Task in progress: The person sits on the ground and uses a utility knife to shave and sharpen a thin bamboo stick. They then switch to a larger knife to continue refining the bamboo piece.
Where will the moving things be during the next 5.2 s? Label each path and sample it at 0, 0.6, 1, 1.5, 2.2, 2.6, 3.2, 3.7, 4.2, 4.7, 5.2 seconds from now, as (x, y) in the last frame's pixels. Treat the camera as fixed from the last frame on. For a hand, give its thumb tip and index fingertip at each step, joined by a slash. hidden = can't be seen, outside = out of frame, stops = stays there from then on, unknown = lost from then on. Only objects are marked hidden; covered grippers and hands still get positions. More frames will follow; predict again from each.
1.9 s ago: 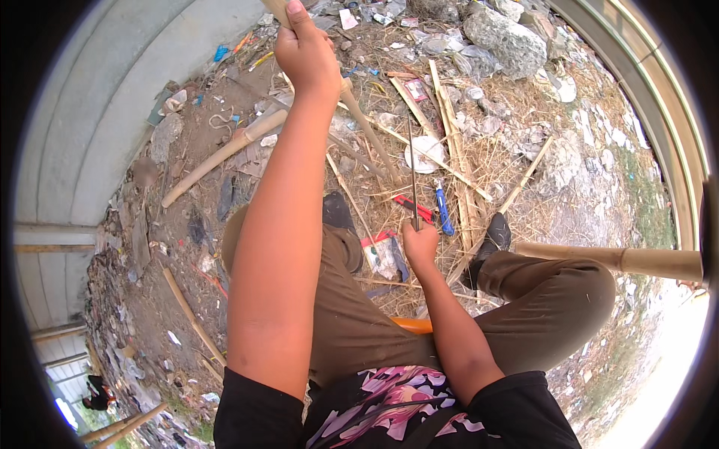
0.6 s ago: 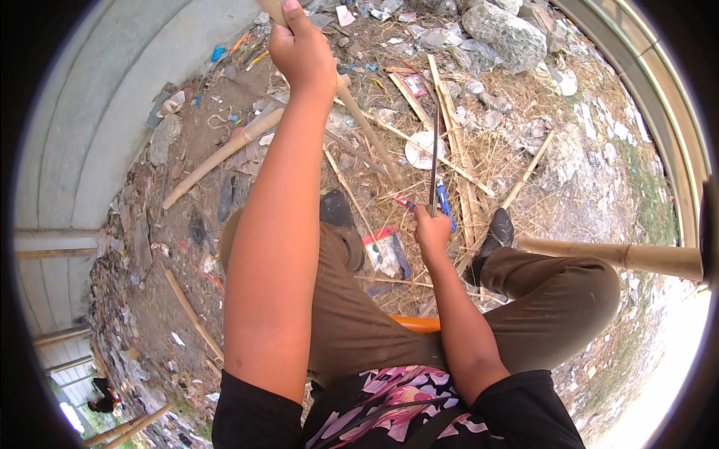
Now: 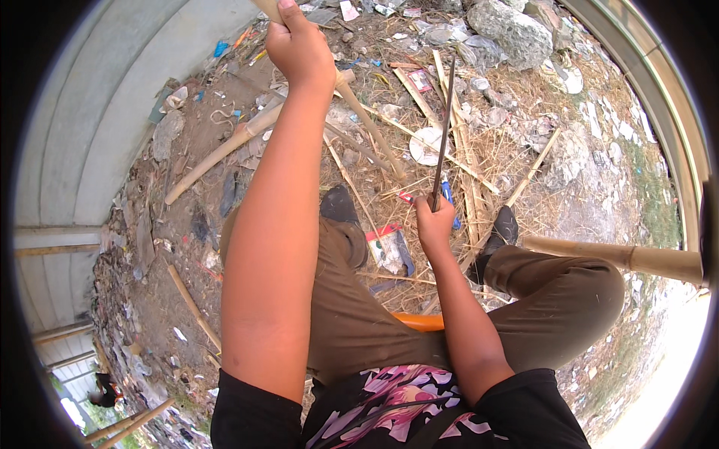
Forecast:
flat bamboo strip: (344, 88) (337, 96) (334, 96) (330, 97) (350, 94) (369, 80) (370, 81) (354, 80) stops
machete with wooden handle: (443, 152) (414, 213) (415, 199) (416, 212) (416, 202) (421, 201) (431, 171) (440, 150) (423, 154) (418, 203) (418, 210)
left hand: (282, 1)/(302, 25) (265, 13)/(290, 35) (257, 17)/(287, 41) (261, 17)/(287, 43) (283, 4)/(308, 23) outside/(338, 6) outside/(348, 2) outside/(325, 14) outside/(318, 15) outside/(319, 6) outside/(320, 5)
right hand: (419, 200)/(422, 217) (407, 236)/(412, 248) (410, 229)/(412, 241) (416, 232)/(422, 242) (408, 231)/(414, 235) (418, 230)/(423, 238) (432, 209)/(438, 217) (427, 194)/(431, 203) (416, 204)/(420, 208) (413, 230)/(417, 242) (419, 250)/(426, 251)

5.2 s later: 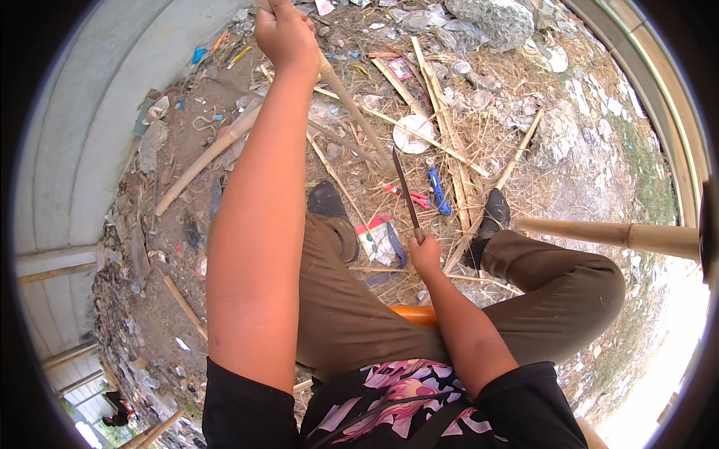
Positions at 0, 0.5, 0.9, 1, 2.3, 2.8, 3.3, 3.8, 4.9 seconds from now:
flat bamboo strip: (329, 75) (338, 77) (336, 81) (338, 82) (335, 77) (331, 77) (321, 81) (316, 82) (324, 86)
machete with wooden handle: (408, 200) (413, 194) (457, 135) (456, 155) (428, 137) (422, 169) (411, 156) (407, 151) (419, 195)
left hand: outside/(289, 1) outside/(300, 9) outside/(301, 2) outside outside outside/(290, 7) (257, 0)/(277, 10) (247, 7)/(270, 26) (249, 6)/(271, 21)
right hand: (411, 240)/(419, 240) (410, 229)/(418, 236) (433, 191)/(434, 209) (435, 201)/(435, 218) (418, 189)/(422, 203) (415, 214)/(419, 218) (409, 203)/(414, 215) (407, 201)/(413, 212) (421, 225)/(434, 233)

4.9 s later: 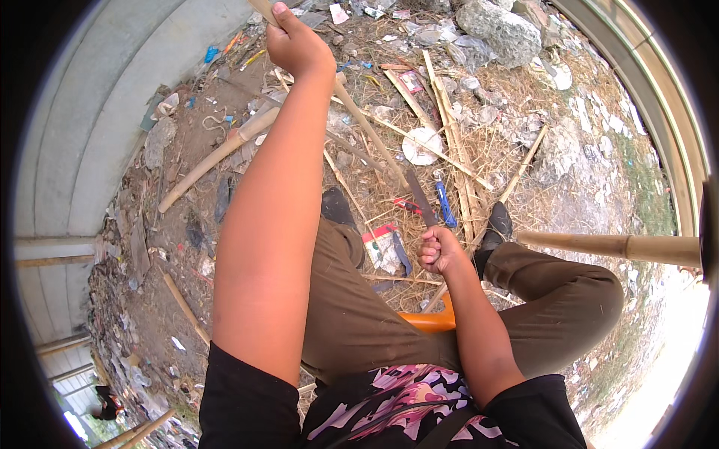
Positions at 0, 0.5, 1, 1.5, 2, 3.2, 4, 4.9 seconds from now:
flat bamboo strip: (342, 93) (339, 93) (334, 84) (328, 87) (333, 84) (252, 55) (159, 133) (254, 114)
machete with wooden handle: (424, 205) (425, 231) (446, 136) (410, 201) (409, 214) stops
blue utility knife: (444, 202) (444, 202) (444, 202) (444, 202) (444, 202) (472, 201) (450, 211) outside
left hand: (274, 9)/(294, 25) (273, 10)/(295, 29) outside/(285, 15) (254, 8)/(280, 27) outside/(287, 17) unknown
right hand: (425, 234)/(438, 242) (427, 251)/(431, 259) (432, 188)/(436, 204) (410, 232)/(412, 240) (405, 243)/(413, 248) (438, 225)/(451, 220) (422, 196)/(423, 206) (395, 226)/(386, 206)

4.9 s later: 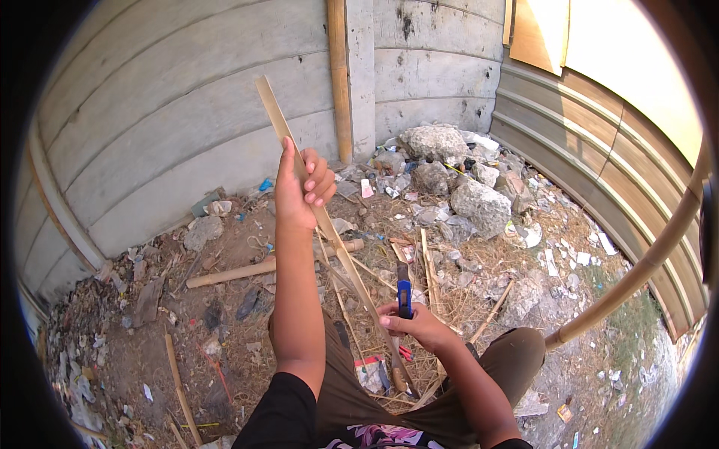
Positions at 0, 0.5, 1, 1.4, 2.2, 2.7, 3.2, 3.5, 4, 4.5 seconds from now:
flat bamboo strip: (340, 249) (415, 234) (404, 247) (438, 233) (412, 238) (390, 230) (390, 227) (373, 231) (370, 232) (364, 233)
blue utility knife: (404, 295) (458, 259) (458, 240) (475, 240) (467, 243) (464, 257) (449, 261) (425, 289) (415, 294) (397, 305)
left hand: (284, 138)/(303, 171) (353, 163)/(379, 181) (404, 220)/(410, 221) (417, 248)/(414, 247) (389, 334)/(398, 338) (383, 329)/(391, 336) (371, 321)/(388, 335) (365, 317)/(380, 334) (361, 320)/(375, 338) (358, 321)/(373, 338)
right hand: (383, 319)/(380, 313) (413, 275)/(405, 277) (423, 257)/(419, 261) (439, 246)/(429, 252) (465, 253)/(474, 247) (459, 269)/(461, 269) (444, 274)/(444, 270) (420, 288)/(419, 290) (409, 301)/(400, 305) (398, 318)/(386, 297)

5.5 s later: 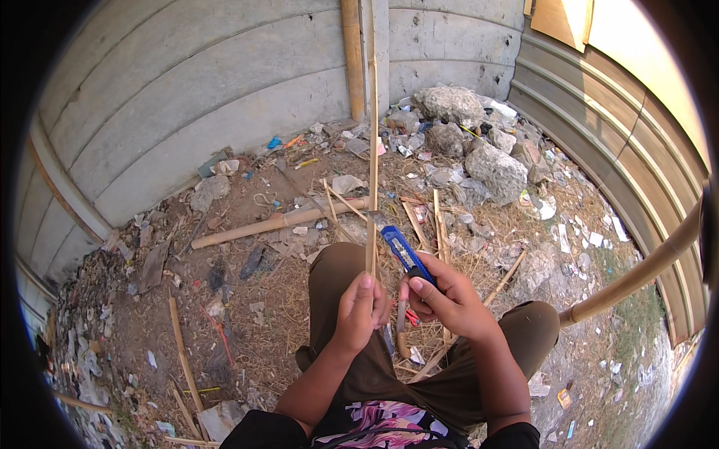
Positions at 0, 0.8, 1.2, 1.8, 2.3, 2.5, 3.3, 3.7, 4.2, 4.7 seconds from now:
flat bamboo strip: (373, 180) (401, 185) (419, 195) (474, 218) (507, 259) (481, 277) (531, 308) (537, 292) (482, 305) (505, 296)
blue utility knife: (402, 253) (416, 280) (426, 275) (469, 283) (490, 316) (470, 336) (465, 384) (483, 374) (453, 363) (453, 373)
left hand: (363, 278)/(377, 297) (385, 292)/(391, 308) (400, 316)/(406, 334) (422, 347)/(423, 364) (423, 371)/(418, 388) (424, 350)/(421, 372) (432, 370)/(421, 390) (443, 361)/(436, 382) (428, 356)/(421, 371) (434, 359)/(427, 374)
right hand: (416, 281)/(402, 254) (410, 276)/(425, 284) (432, 254)/(438, 270) (479, 262)/(481, 283) (496, 302)/(503, 319) (467, 338)/(478, 345) (458, 388)/(476, 392) (475, 380)/(485, 387) (450, 365)/(462, 373) (449, 377)/(464, 385)

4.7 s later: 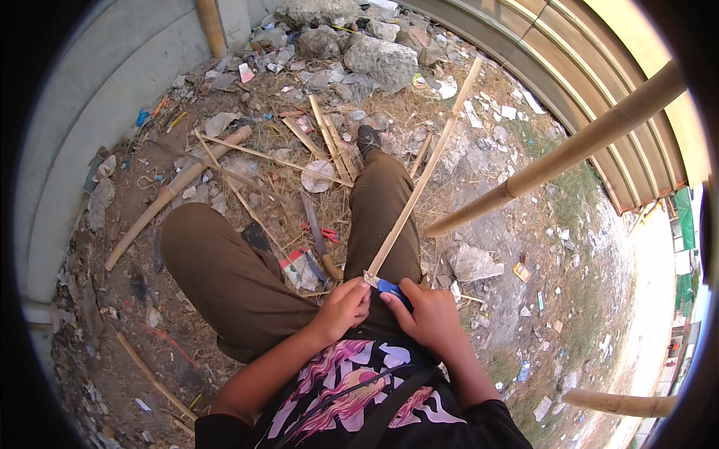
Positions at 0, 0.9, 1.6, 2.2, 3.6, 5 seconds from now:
flat bamboo strip: (420, 186) (397, 222) (393, 223) (396, 216) (386, 219) (383, 217)
blue utility knife: (391, 291) (399, 264) (381, 286) (397, 258) (373, 292) (421, 180)
left hand: (364, 281)/(364, 300) (342, 312)/(340, 331) (340, 307)/(338, 327) (336, 308)/(334, 328) stops
right hand: (388, 297)/(409, 299) (391, 271)/(409, 282) (376, 293)/(396, 299) (394, 264)/(413, 270) (372, 297)/(397, 300) (414, 181)/(428, 197)

